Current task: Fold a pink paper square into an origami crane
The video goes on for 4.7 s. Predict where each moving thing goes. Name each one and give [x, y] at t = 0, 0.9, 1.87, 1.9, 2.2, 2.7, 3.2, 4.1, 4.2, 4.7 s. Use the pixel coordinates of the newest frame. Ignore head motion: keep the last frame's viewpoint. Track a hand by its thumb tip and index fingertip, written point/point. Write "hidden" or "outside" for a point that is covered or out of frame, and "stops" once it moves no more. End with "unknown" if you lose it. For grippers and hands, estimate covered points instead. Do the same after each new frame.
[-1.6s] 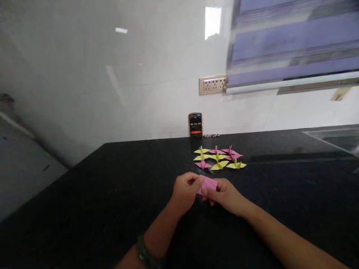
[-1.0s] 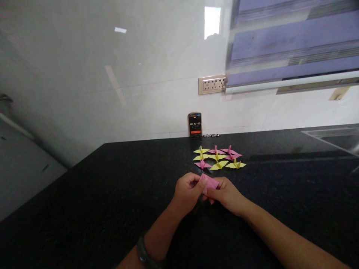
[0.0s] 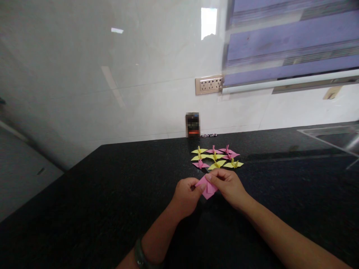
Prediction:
pink folded origami paper: [206, 187] [203, 177] [205, 186] [205, 186] [201, 180] [200, 182] [198, 186] stops
left hand: [204, 185]/[204, 193] [202, 178]/[204, 179] [203, 181]/[205, 176] [206, 183]/[207, 178] [198, 177]/[199, 176] [197, 175]/[202, 176] [195, 175]/[199, 175] [197, 176]/[199, 178] stops
right hand: [209, 176]/[209, 182] [205, 181]/[207, 187] [207, 179]/[205, 181] [206, 180]/[205, 182] [206, 180]/[205, 179] [207, 181]/[201, 174] [207, 188]/[196, 180] [206, 180]/[206, 183] [203, 184]/[204, 186] [203, 186]/[209, 194]

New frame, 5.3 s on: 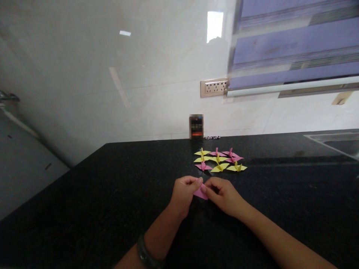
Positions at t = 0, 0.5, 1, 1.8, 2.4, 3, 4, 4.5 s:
pink folded origami paper: [200, 191] [199, 186] [210, 187] [202, 177] [205, 179] [207, 180] [205, 188] [203, 190]
left hand: [202, 180]/[203, 184] [199, 176]/[201, 179] [208, 185]/[208, 186] [200, 179]/[203, 185] [205, 182]/[207, 187] [206, 183]/[206, 189] [204, 180]/[208, 182] [202, 180]/[206, 187]
right hand: [205, 188]/[208, 195] [206, 186]/[205, 193] [212, 179]/[209, 181] [213, 184]/[205, 182] [212, 182]/[209, 184] [211, 183]/[209, 168] [202, 191]/[206, 196] [201, 193]/[204, 199]

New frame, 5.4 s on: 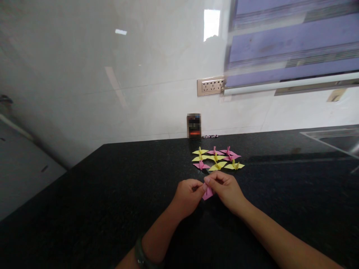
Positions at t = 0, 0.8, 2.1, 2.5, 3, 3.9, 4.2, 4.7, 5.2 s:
pink folded origami paper: [208, 191] [209, 187] [209, 183] [210, 183] [209, 186] [199, 185] [199, 189] [200, 185] [198, 186]
left hand: [206, 186]/[208, 193] [204, 185]/[204, 193] [203, 184]/[209, 182] [204, 183]/[211, 182] [206, 184]/[209, 189] [200, 178]/[202, 182] [199, 178]/[200, 180] [199, 177]/[200, 177] [197, 176]/[199, 180]
right hand: [207, 180]/[207, 185] [211, 175]/[213, 182] [214, 171]/[215, 179] [215, 170]/[215, 179] [211, 174]/[211, 182] [201, 187]/[203, 193] [204, 187]/[208, 194] [204, 184]/[206, 192] [203, 186]/[201, 191]

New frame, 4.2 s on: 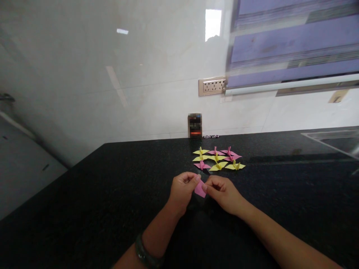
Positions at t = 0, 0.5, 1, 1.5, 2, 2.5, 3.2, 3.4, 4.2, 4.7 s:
pink folded origami paper: [200, 188] [200, 185] [199, 186] [201, 185] [199, 181] [203, 179] [206, 183] [204, 182] [206, 190] [205, 186]
left hand: [200, 177]/[201, 179] [199, 177]/[201, 177] [198, 176]/[200, 179] [201, 177]/[202, 174] [197, 174]/[198, 173] [198, 176]/[197, 177] [203, 181]/[205, 182] [202, 179]/[202, 179] [204, 185]/[203, 183] [204, 180]/[206, 181]
right hand: [205, 186]/[209, 194] [205, 184]/[207, 191] [204, 186]/[202, 190] [207, 184]/[205, 186] [202, 190]/[202, 178] [205, 182]/[206, 183] [209, 179]/[204, 169] [208, 181]/[207, 180] [209, 184]/[207, 184] [210, 181]/[206, 179]

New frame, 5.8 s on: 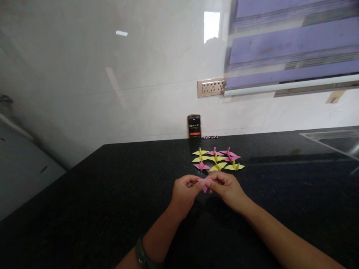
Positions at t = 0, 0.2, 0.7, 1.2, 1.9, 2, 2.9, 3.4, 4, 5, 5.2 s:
right hand: [207, 182]/[206, 186] [205, 184]/[204, 187] [206, 182]/[205, 187] [205, 183]/[207, 191] [212, 176]/[206, 180] [212, 176]/[203, 172] [207, 183]/[205, 181] [207, 184]/[206, 182] [210, 182]/[206, 179] [208, 181]/[206, 184] [208, 181]/[207, 185]

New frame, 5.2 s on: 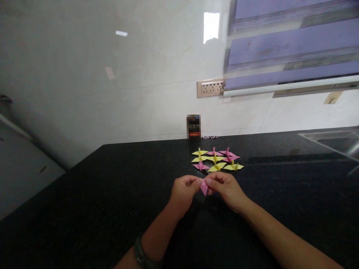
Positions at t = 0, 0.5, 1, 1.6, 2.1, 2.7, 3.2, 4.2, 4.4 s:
pink folded origami paper: [204, 186] [204, 189] [202, 188] [202, 177] [199, 183] [199, 181] [199, 182] [202, 180] [204, 179]
left hand: [202, 181]/[204, 182] [203, 182]/[204, 186] [198, 180]/[202, 186] [200, 180]/[201, 179] [194, 174]/[194, 173] [198, 177]/[200, 178] [201, 179]/[201, 180] [205, 187]/[202, 173] [203, 185]/[200, 174]

